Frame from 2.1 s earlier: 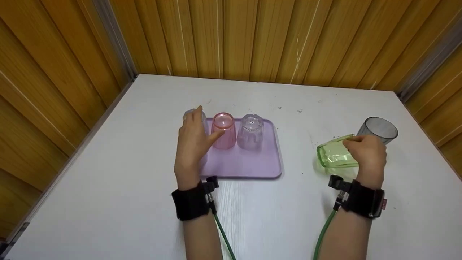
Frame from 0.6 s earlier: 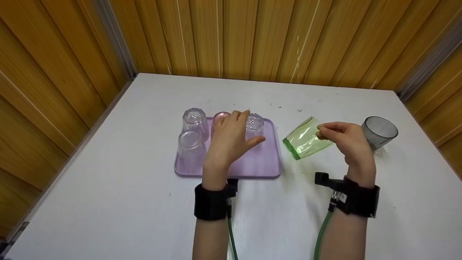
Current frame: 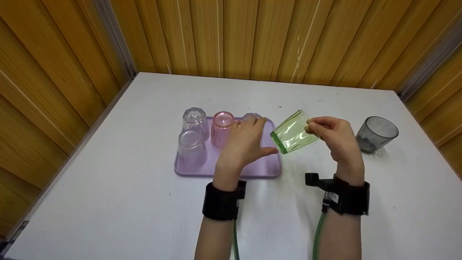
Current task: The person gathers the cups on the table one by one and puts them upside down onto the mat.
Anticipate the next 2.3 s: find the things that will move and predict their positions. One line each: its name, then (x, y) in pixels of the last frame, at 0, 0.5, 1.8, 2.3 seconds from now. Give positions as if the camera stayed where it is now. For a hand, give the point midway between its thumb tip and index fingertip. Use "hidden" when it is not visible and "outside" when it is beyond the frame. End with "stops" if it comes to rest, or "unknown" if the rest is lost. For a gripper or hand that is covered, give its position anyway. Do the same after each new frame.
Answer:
green translucent cup: (293, 133) (288, 130) (277, 127) (273, 127)
right hand: (312, 126) (305, 123) (295, 122) (292, 124)

